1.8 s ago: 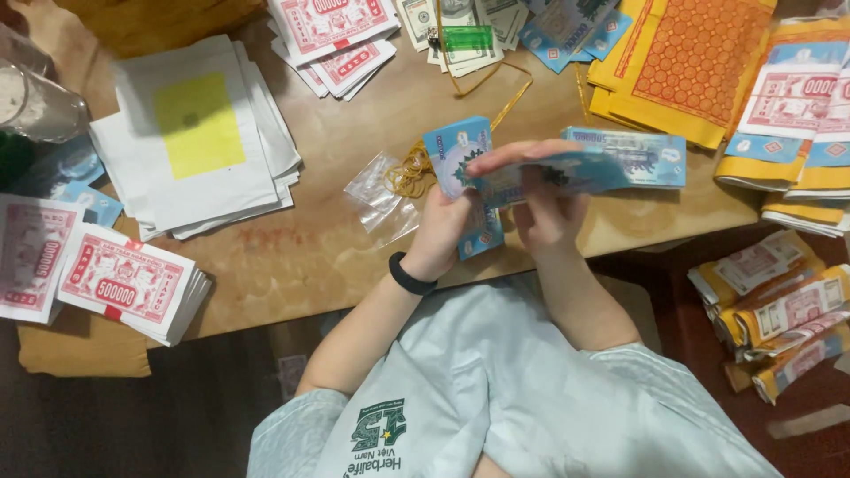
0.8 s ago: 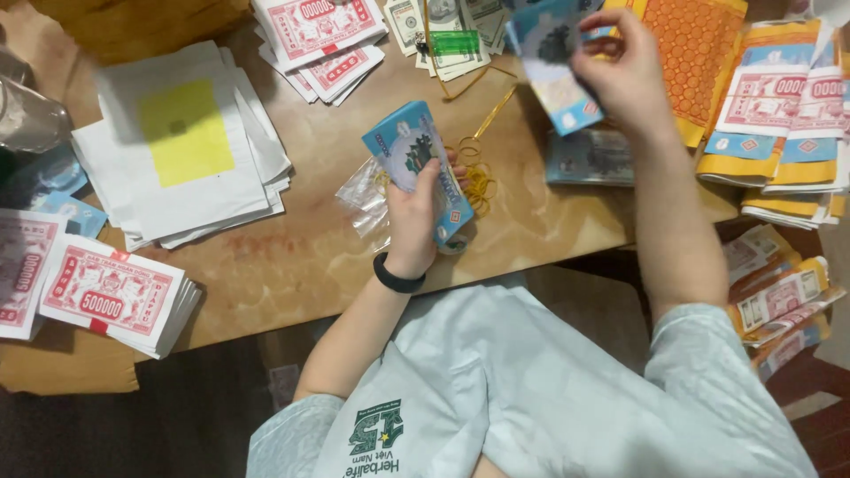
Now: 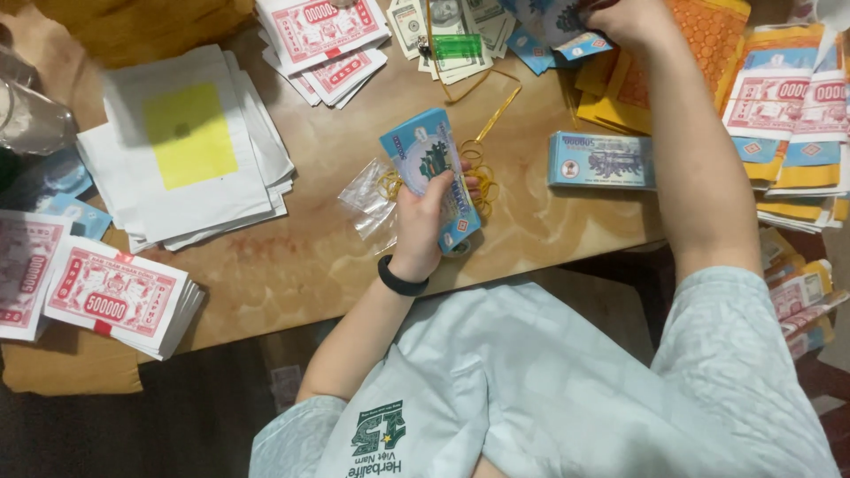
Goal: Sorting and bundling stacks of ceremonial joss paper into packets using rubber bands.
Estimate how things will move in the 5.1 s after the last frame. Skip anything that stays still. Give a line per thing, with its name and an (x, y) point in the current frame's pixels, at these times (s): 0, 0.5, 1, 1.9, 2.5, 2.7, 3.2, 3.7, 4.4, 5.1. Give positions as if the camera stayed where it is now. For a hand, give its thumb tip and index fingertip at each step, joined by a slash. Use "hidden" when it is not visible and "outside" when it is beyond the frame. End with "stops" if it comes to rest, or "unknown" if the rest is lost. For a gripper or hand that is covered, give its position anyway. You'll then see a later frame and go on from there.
thick stack of blue joss notes: (432, 175) (425, 179) (413, 177) (420, 179) (433, 191) (436, 190) (442, 189) (404, 184) (434, 188) (423, 178)
small bunch of blue joss notes: hidden hidden (499, 164) (474, 208) (535, 196) (542, 188) (489, 229) (468, 202) (531, 40) (531, 40)
left hand: (447, 175)/(461, 163) (446, 174)/(453, 165) (429, 170)/(433, 159) (443, 180)/(448, 170) (446, 184)/(461, 177) (448, 184)/(461, 177) (459, 196)/(465, 174) (446, 188)/(439, 174) (454, 187)/(448, 173) (441, 175)/(439, 164)

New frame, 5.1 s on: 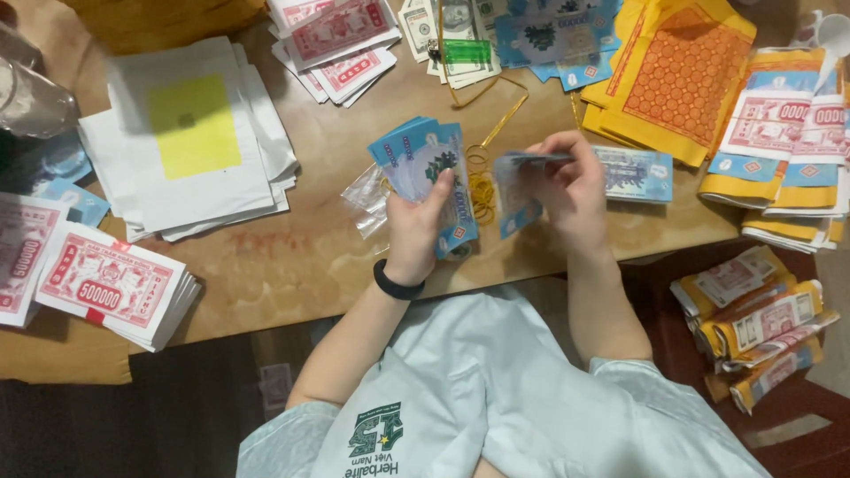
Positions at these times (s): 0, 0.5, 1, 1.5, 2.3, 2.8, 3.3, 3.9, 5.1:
thick stack of blue joss notes: (429, 179) (421, 179) (420, 177) (437, 191) (451, 196) (451, 197) (450, 198) (440, 192) (452, 192)
small bunch of blue joss notes: (523, 186) (507, 181) (498, 180) (554, 186) (563, 179) (549, 195) (555, 200) (610, 57) (560, 37)
left hand: (448, 177)/(445, 166) (441, 175)/(444, 163) (439, 178)/(452, 173) (451, 189)/(464, 178) (467, 204)/(474, 188) (470, 209)/(474, 185) (469, 201)/(473, 183) (456, 185)/(467, 181) (473, 196)/(473, 183)
right hand: (521, 171)/(538, 149) (503, 178)/(514, 155) (496, 176)/(506, 154) (560, 192)/(532, 154) (551, 178)/(543, 134) (519, 201)/(525, 154) (519, 209)/(523, 161) (605, 62)/(614, 49) (508, 144)/(498, 124)

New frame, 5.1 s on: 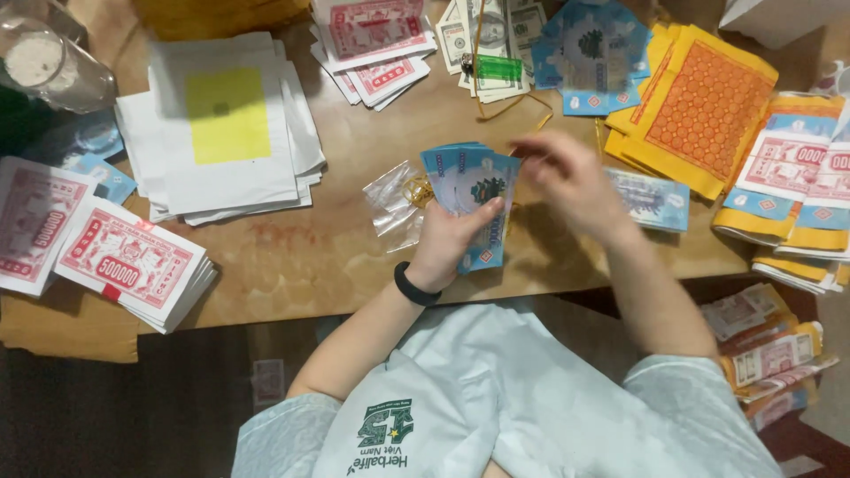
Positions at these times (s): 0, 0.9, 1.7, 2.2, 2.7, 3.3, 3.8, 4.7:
thick stack of blue joss notes: (474, 199) (457, 190) (464, 198) (474, 203) (451, 191) (464, 195) (472, 195) (471, 194)
small bunch of blue joss notes: hidden (535, 192) (585, 188) (578, 208) (545, 171) (603, 79) (595, 47) (599, 50)
left hand: (496, 204)/(495, 192) (474, 187)/(481, 184) (469, 183)/(486, 182) (491, 210)/(499, 198) (464, 188)/(477, 180) (476, 187)/(490, 183) (490, 193)/(496, 188) (493, 195)/(489, 182)
right hand: (533, 158)/(525, 138) (554, 172)/(564, 163) (604, 180)/(575, 146) (575, 197)/(579, 166) (532, 182)/(511, 166) (618, 89)/(620, 58) (621, 55)/(616, 23) (562, 112)/(555, 100)

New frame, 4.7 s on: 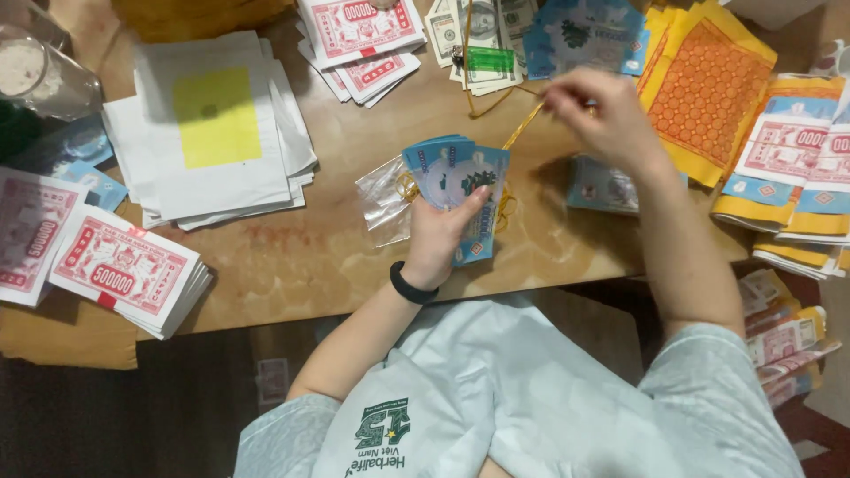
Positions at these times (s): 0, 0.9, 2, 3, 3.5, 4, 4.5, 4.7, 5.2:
thick stack of blue joss notes: (462, 191) (441, 185) (456, 190) (458, 196) (467, 199) (467, 198) (467, 198) (467, 198) (468, 190)
small bunch of blue joss notes: hidden (493, 210) (534, 191) (589, 129) (618, 34) (616, 31) (603, 31) (590, 37) (585, 49)
left hand: (484, 192)/(480, 178) (476, 193)/(478, 181) (476, 197)/(484, 185) (467, 197)/(487, 185) (476, 200)/(496, 185) (477, 200)/(496, 187) (477, 200)/(495, 185) (477, 200)/(495, 185) (496, 211)/(492, 187)
right hand: (553, 105)/(546, 93) (502, 189)/(501, 179) (554, 174)/(542, 151) (610, 102)/(604, 84) (628, 33)/outside (621, 28)/outside (609, 20)/outside (616, 19)/outside (485, 201)/(484, 177)

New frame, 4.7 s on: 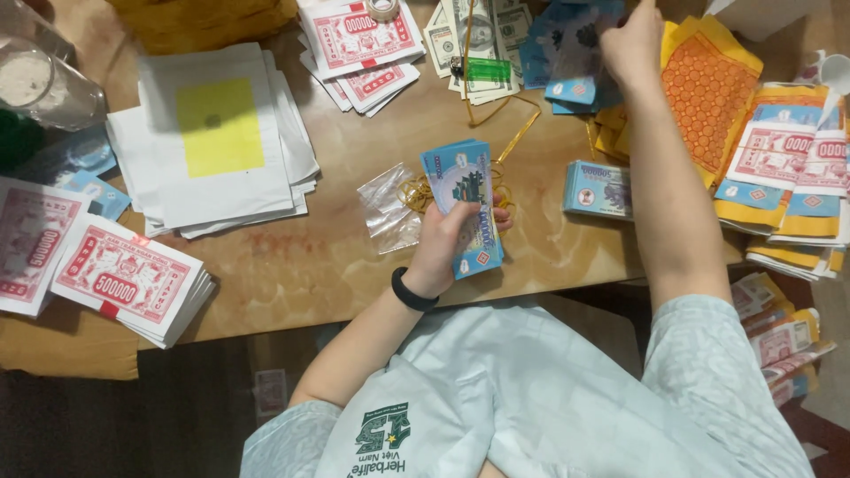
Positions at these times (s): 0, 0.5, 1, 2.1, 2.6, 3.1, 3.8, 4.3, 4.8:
thick stack of blue joss notes: (464, 203) (465, 196) (451, 193) (433, 182) (435, 189) (452, 205) (461, 203) (468, 209) (470, 208)
small bunch of blue joss notes: hidden hidden (515, 209) (486, 209) (500, 211) (571, 214) (559, 203) (621, 76) (596, 55)
left hand: (473, 205)/(491, 190) (493, 215)/(488, 192) (472, 195)/(471, 187) (445, 182)/(460, 177) (468, 194)/(471, 185) (471, 211)/(484, 196) (475, 208)/(486, 195) (482, 210)/(498, 205) (483, 210)/(497, 202)
right hand: (606, 27)/outside (481, 206)/(480, 182) (532, 192)/(536, 183) (513, 183)/(512, 174) (509, 191)/(514, 175) (590, 189)/(568, 157) (564, 178)/(536, 154) (613, 67)/(621, 36) (584, 52)/(596, 20)

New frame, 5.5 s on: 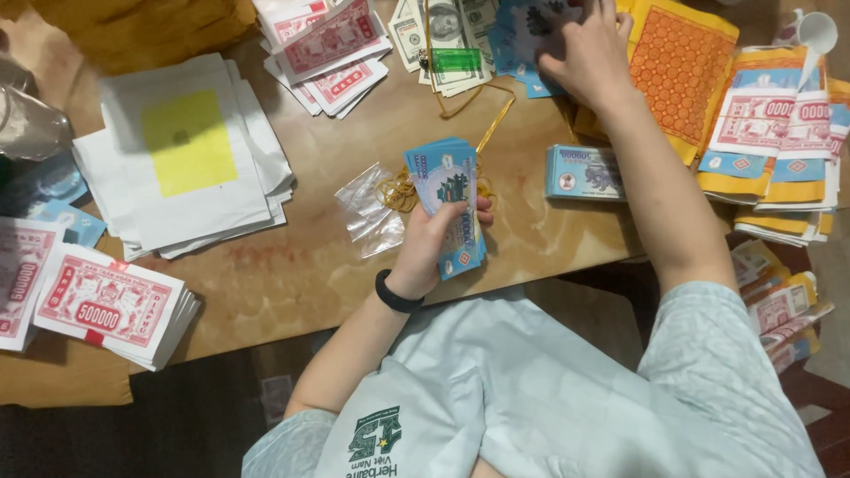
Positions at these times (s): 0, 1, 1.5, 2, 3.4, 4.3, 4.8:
thick stack of blue joss notes: (448, 202) (448, 202) (450, 201) (457, 197) (416, 189) (430, 189) (450, 202)
small bunch of blue joss notes: hidden hidden hidden hidden (507, 181) (492, 195) (559, 190)
left hand: (460, 203)/(476, 194) (461, 203)/(476, 189) (456, 194)/(478, 188) (481, 206)/(474, 186) (436, 189)/(443, 183) (438, 185)/(455, 179) (470, 217)/(477, 200)
right hand: (542, 59)/(560, 33) (521, 39)/outside unknown

